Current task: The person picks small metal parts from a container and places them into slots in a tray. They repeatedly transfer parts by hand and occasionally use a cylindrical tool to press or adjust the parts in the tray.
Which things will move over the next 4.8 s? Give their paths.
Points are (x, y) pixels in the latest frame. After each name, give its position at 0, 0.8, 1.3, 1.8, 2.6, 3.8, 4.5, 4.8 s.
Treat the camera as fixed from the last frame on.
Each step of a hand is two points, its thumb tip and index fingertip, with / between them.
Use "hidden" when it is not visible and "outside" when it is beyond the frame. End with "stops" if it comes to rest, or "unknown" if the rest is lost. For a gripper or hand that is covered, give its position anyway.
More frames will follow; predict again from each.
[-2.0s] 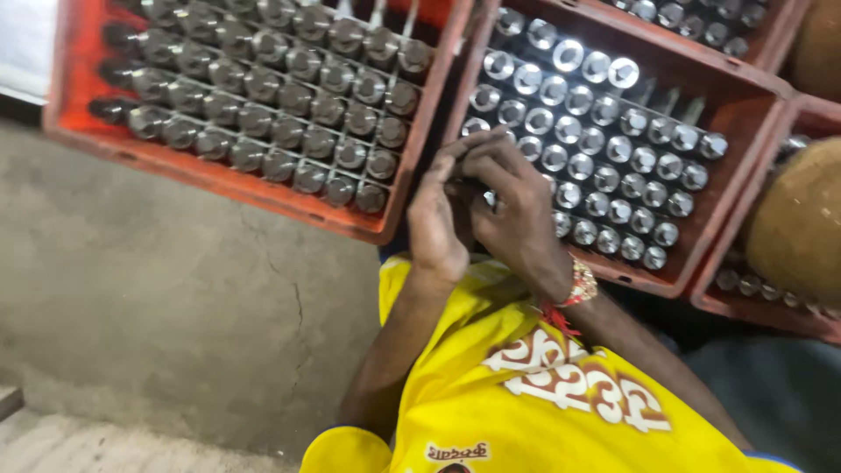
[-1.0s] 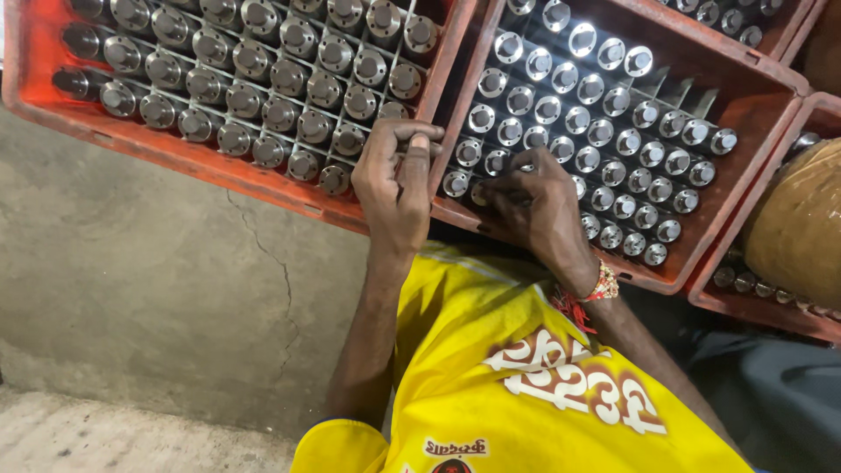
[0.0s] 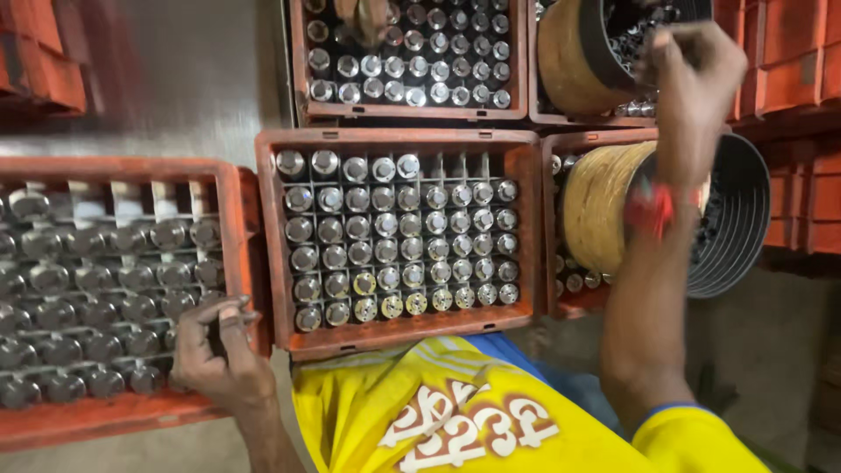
handful of small black parts: hidden hidden hidden hidden hidden (388, 272) (345, 249) (321, 264)
left hand: (225, 308)/(232, 307) (218, 304)/(228, 302) (217, 296)/(230, 296) (211, 290)/(223, 289) (313, 271)/(319, 251) (381, 227)/(397, 216) (321, 221)/(325, 209) (294, 246)/(307, 234)
right hand: (649, 33)/(640, 32) outside/(612, 10) unknown

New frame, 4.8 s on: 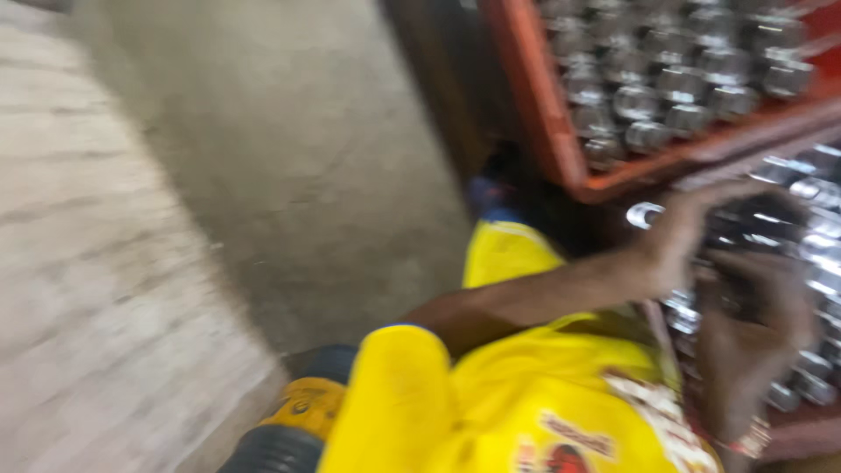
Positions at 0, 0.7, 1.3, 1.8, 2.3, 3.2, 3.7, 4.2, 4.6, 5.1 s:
handful of small black parts: (752, 226) (695, 167) (676, 183) (693, 227) (724, 236) (695, 183) (676, 173) (646, 161) (653, 161) (654, 149)
left hand: (743, 184)/(775, 196) (698, 119)/(742, 138) (683, 138)/(718, 153) (697, 183)/(727, 208) (734, 189)/(765, 215) (700, 134)/(735, 153) (679, 124)/(713, 143) (644, 112)/(680, 125) (652, 114)/(686, 126) (651, 103)/(687, 114)
right hand: (697, 278)/(714, 258) (683, 285)/(704, 279) (644, 308)/(662, 289) (679, 269)/(715, 259) (715, 279)/(747, 275) (663, 318)/(678, 315) (660, 281)/(679, 259) (622, 233)/(662, 217) (628, 245)/(663, 233) (635, 266)/(636, 237)

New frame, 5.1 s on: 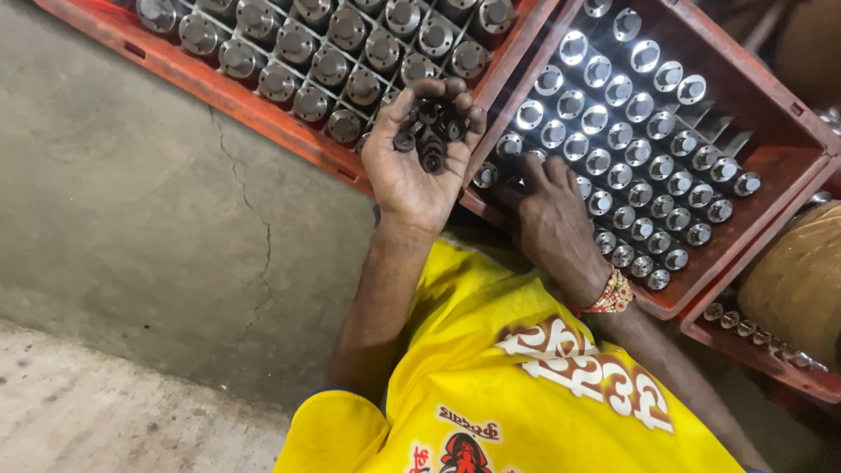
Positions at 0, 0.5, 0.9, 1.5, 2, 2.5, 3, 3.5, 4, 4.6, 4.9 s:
handful of small black parts: (431, 130) (421, 145) (445, 216) (467, 245) hidden hidden hidden hidden hidden hidden hidden
shiny steel cylindrical part: (539, 198) (539, 198) (539, 198) (547, 190) (550, 191) hidden hidden hidden (508, 184) (515, 192) (529, 199)
left hand: (401, 96)/(431, 90) (400, 100)/(422, 114) (449, 178)/(462, 194) (480, 220)/(505, 208) (483, 224)/(490, 192) (484, 211)/(483, 213) (464, 221)/(480, 190) (462, 230)/(477, 196) (466, 219)/(475, 187) (472, 222)/(483, 189) (473, 215)/(481, 192)
right hand: (507, 211)/(491, 187) (511, 225)/(510, 196) (523, 213)/(517, 184) (532, 212)/(528, 173) (537, 212)/(532, 173) (513, 211)/(523, 183) (494, 217)/(497, 194) (497, 214)/(493, 188) (522, 210)/(520, 176) (521, 211)/(514, 181) (527, 216)/(521, 177)

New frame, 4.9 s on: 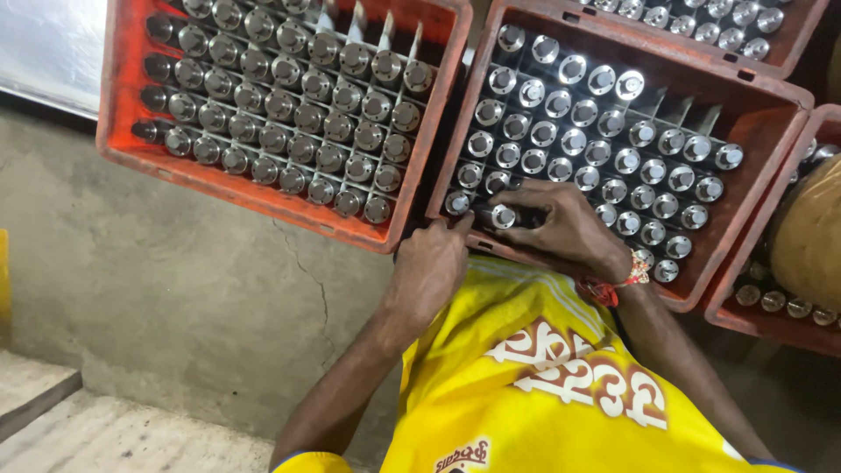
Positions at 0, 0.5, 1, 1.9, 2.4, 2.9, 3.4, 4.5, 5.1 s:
handful of small black parts: hidden hidden hidden hidden hidden hidden hidden (491, 167) (509, 181)
shiny steel cylindrical part: (503, 217) hidden hidden hidden hidden (487, 211) (487, 211) hidden hidden
left hand: (458, 242)/(464, 220) (461, 235)/(480, 238) (446, 227)/(448, 223) (444, 226)/(459, 211) (439, 157)/(451, 147) (458, 108)/(471, 100) (456, 114)/(470, 105) (480, 138)/(500, 140) (504, 152)/(516, 156)
right hand: (507, 233)/(491, 198) (490, 223)/(488, 209) (491, 220)/(478, 209) (478, 228)/(474, 216) (470, 240)/(466, 218) (541, 231)/(547, 220) (561, 258)/(565, 246) (539, 225)/(539, 213) (597, 258)/(615, 251)

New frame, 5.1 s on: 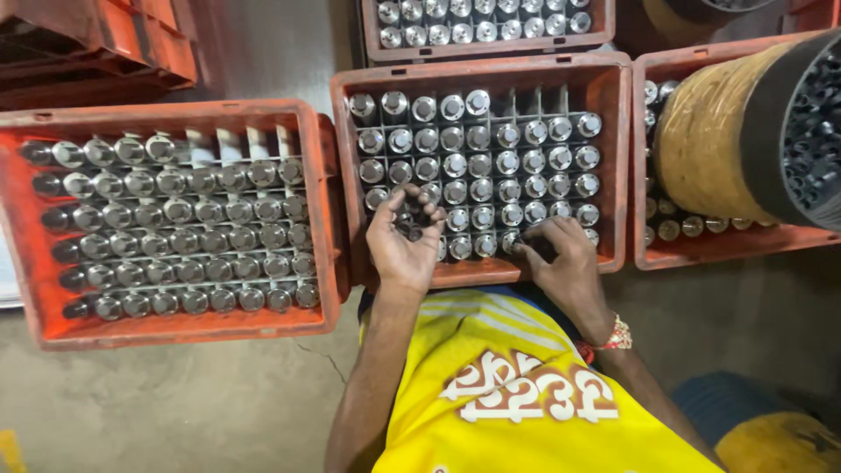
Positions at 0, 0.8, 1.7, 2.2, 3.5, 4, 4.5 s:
handful of small black parts: (413, 217) (417, 200) (425, 215) (417, 218) (426, 205) (433, 211) (441, 228)
left hand: (397, 194)/(409, 194) (396, 181)/(418, 174) (404, 192)/(422, 194) (402, 198)/(416, 198) (411, 186)/(436, 180) (416, 190)/(446, 184) (432, 197)/(462, 182)
right hand: (521, 250)/(532, 238) (437, 224)/(436, 207) (454, 271)/(453, 254) (537, 263)/(545, 248) (562, 246)/(572, 240) (517, 227)/(523, 218) (453, 230)/(448, 211)

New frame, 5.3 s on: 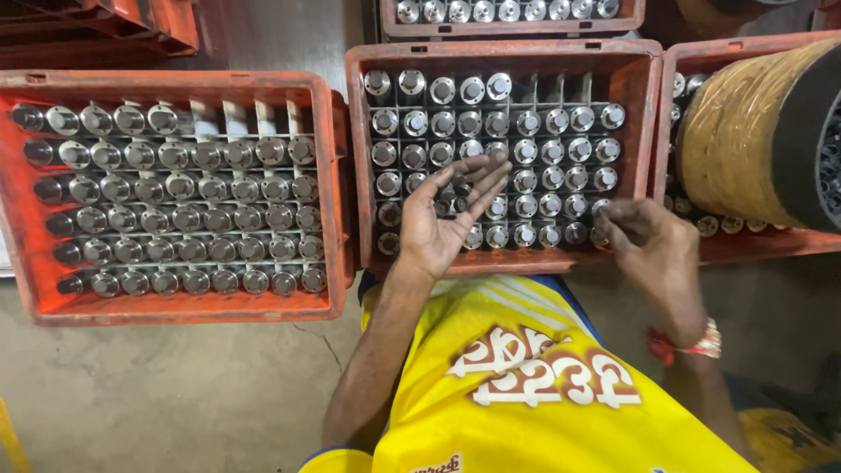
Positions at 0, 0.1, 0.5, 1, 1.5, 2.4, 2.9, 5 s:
shiny steel cylindrical part: (377, 83) (377, 83) (377, 83) (377, 83) (377, 83) (377, 83) (377, 83) (403, 72)
left hand: (450, 170)/(483, 161) (450, 170)/(483, 160) (441, 170)/(470, 162) (434, 168)/(460, 162) (528, 201)/(532, 191) (300, 81)/(282, 62) unknown
right hand: (599, 223)/(606, 210) (608, 240)/(613, 225) (602, 247)/(611, 240) (594, 241)/(605, 233) (497, 173)/(475, 177) outside outside (364, 62)/(354, 21)

